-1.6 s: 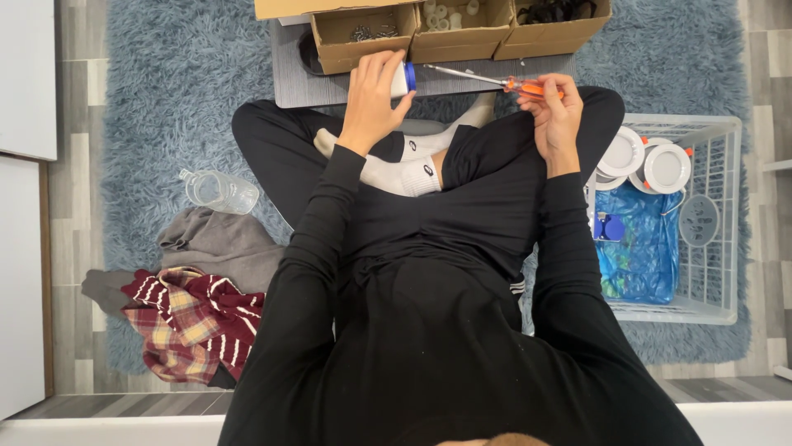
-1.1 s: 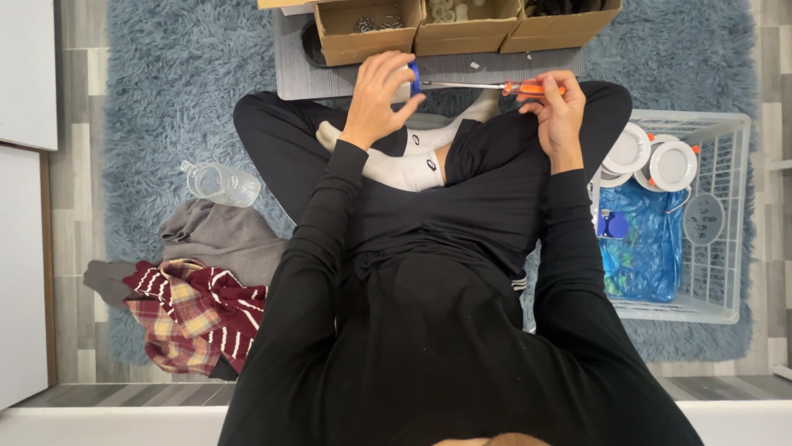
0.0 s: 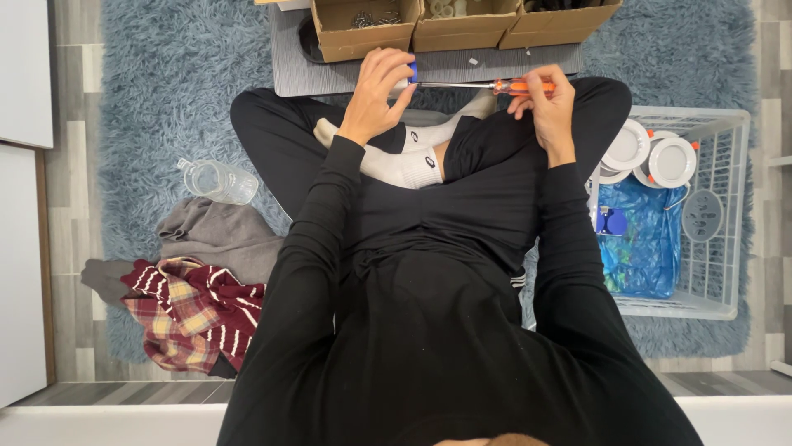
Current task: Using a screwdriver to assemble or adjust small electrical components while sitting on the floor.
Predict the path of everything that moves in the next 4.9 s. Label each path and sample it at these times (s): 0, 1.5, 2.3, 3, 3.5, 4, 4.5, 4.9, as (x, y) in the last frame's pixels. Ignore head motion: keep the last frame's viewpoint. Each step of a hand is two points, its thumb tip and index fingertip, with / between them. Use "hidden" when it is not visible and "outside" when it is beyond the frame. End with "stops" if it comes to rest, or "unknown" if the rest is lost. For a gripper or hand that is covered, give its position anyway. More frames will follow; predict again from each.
orange-handled screwdriver: (499, 87) (496, 87) (497, 90) (504, 87) (501, 94) (478, 130) (463, 222) (461, 231)
left hand: (414, 86)/(413, 75) (408, 89)/(413, 78) (409, 90)/(412, 81) (420, 78)/(416, 76) (379, 29)/(370, 35) (399, 256)/(413, 237) (406, 331)/(398, 321) (433, 154)/(441, 124)
right hand: (530, 75)/(528, 78) (517, 89)/(523, 74) (523, 89)/(523, 81) (533, 86)/(534, 79) (531, 93)/(531, 86) (504, 123)/(501, 118) (484, 226)/(477, 213) (473, 217)/(465, 208)

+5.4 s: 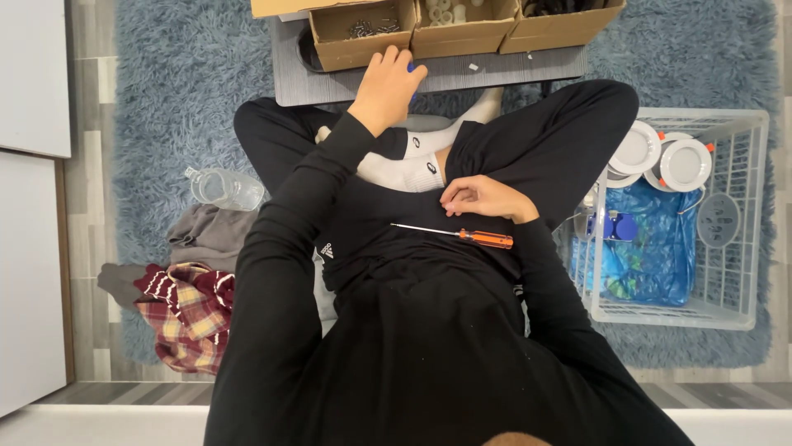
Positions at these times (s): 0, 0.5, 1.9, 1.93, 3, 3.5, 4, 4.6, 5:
blue socket front with hinged lid: (411, 68) (420, 69) (437, 133) (435, 131) (375, 133) (371, 141) (355, 175) (361, 183) (362, 187)
left hand: (398, 94)/(415, 73) (413, 91)/(427, 68) (452, 149)/(442, 130) (451, 147)/(439, 127) (355, 127)/(364, 112) (343, 130)/(367, 118) (353, 161)/(361, 159) (373, 170)/(374, 171) (378, 172)/(376, 175)
right hand: (452, 209)/(445, 206) (453, 205)/(446, 203) (478, 102)/(472, 103) (482, 98)/(474, 100) (485, 234)/(484, 221) (471, 241)/(467, 226) (475, 246)/(467, 237) (464, 229)/(462, 211) (465, 228)/(465, 212)

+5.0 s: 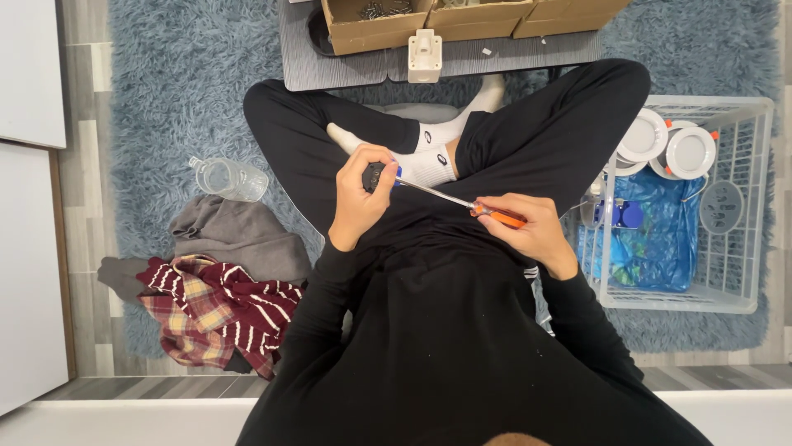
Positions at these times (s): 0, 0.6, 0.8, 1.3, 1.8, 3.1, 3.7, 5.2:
orange-handled screwdriver: (478, 207) (469, 214) (460, 218) (456, 213) stops
blue socket front with hinged lid: (379, 176) (373, 184) (367, 185) (357, 178) (362, 177) (365, 169) (363, 166) (336, 148)
left hand: (395, 161)/(392, 164) (391, 161)/(389, 174) (380, 162)/(379, 176) (369, 154)/(368, 168) (379, 154)/(377, 173) (384, 146)/(378, 162) (385, 146)/(376, 162) (367, 146)/(344, 130)
right hand: (481, 217)/(481, 201) (471, 222)/(467, 205) (467, 220)/(459, 212) (458, 223)/(454, 208) (463, 221)/(455, 217) (462, 221)/(455, 217) (457, 224)/(458, 209) (456, 220)/(451, 209)

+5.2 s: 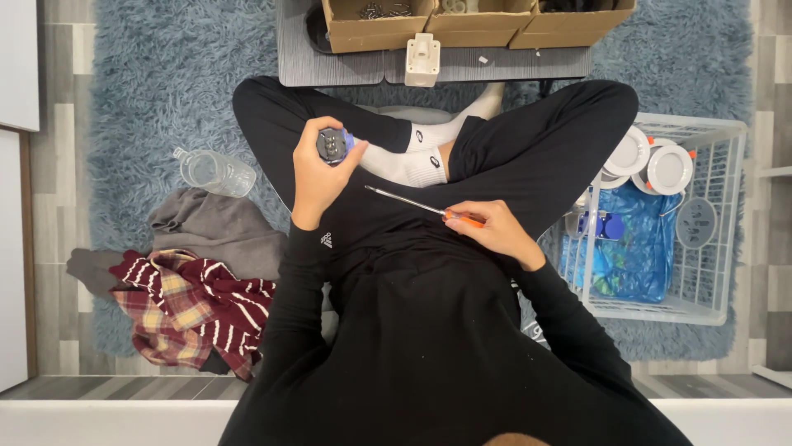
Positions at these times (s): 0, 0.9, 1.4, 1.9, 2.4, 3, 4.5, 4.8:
blue socket front with hinged lid: (334, 145) (401, 175) (419, 189) (423, 194) (432, 194) (427, 193) hidden hidden
left hand: (365, 144)/(343, 127) (393, 153)/(417, 152) (408, 163)/(435, 167) (406, 165)/(434, 175) (411, 173)/(433, 189) (412, 166)/(438, 172) (401, 64)/(397, 65) (378, 60)/(373, 58)
right hand: (449, 222)/(445, 212) (449, 190)/(452, 169) (406, 204)/(418, 157) (428, 209)/(429, 175) (464, 166)/(445, 178) (414, 210)/(427, 170) (471, 101)/(478, 77) (474, 101)/(475, 99)

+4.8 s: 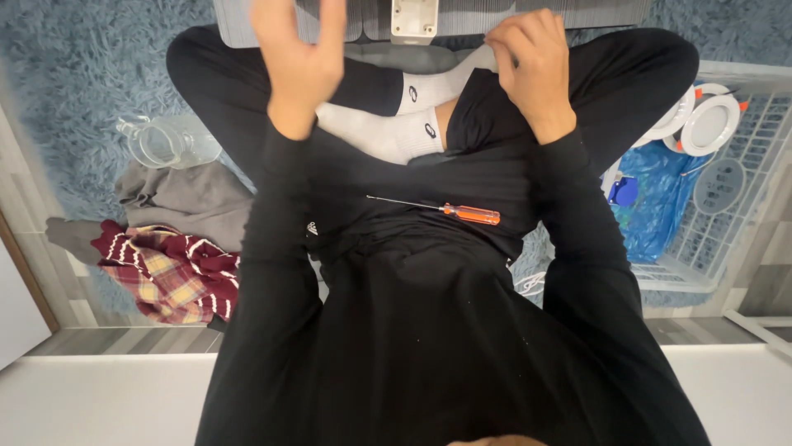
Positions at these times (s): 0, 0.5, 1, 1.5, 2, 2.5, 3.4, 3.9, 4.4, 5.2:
white socket housing: (413, 19) (421, 18) (426, 31) (429, 23) (429, 27) (417, 33) (423, 46) (432, 35) (433, 36) (429, 56)
left hand: (351, 1)/outside (447, 48)/outside (435, 61)/outside (441, 57)/outside (439, 61)/(423, 0) (431, 58)/outside (438, 67)/(429, 7) (444, 68)/(431, 6) (446, 66)/(431, 7) (442, 80)/(435, 24)
right hand: (490, 38)/(491, 37) (471, 26)/(469, 15) (472, 24)/(468, 12) (464, 27)/(458, 12) (459, 23)/(453, 14) (433, 17)/(424, 5) (433, 19)/(426, 21) (456, 52)/(451, 57) (458, 49)/(451, 50) (479, 38)/(472, 33)

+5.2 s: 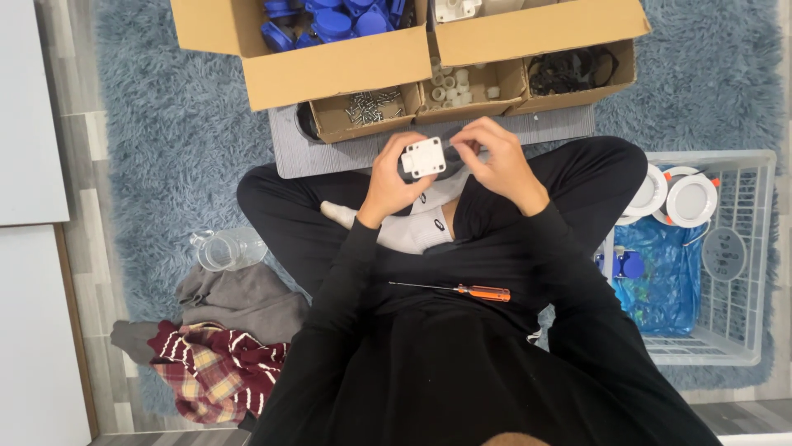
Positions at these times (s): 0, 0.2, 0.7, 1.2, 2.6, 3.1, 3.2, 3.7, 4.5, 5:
white socket housing: (423, 159) (427, 159) (432, 161) (438, 166) hidden hidden hidden hidden hidden hidden
assembled white and blue socket: (629, 264) (629, 264) (629, 264) (629, 264) (629, 264) (629, 264) (629, 264) (629, 264) (621, 185) (394, 144)
left hand: (437, 174)/(425, 137) (429, 171)/(412, 134) (428, 175)/(428, 151) (443, 188)/(438, 154) (439, 201)/(448, 194) (437, 214)/(447, 209) (433, 215)/(442, 208) (439, 222)/(443, 217) (443, 199)/(451, 184) (383, 143)/(389, 126)
right hand: (459, 143)/(453, 141) (466, 136)/(460, 134) (466, 136)/(464, 137) (448, 175)/(443, 141) unknown

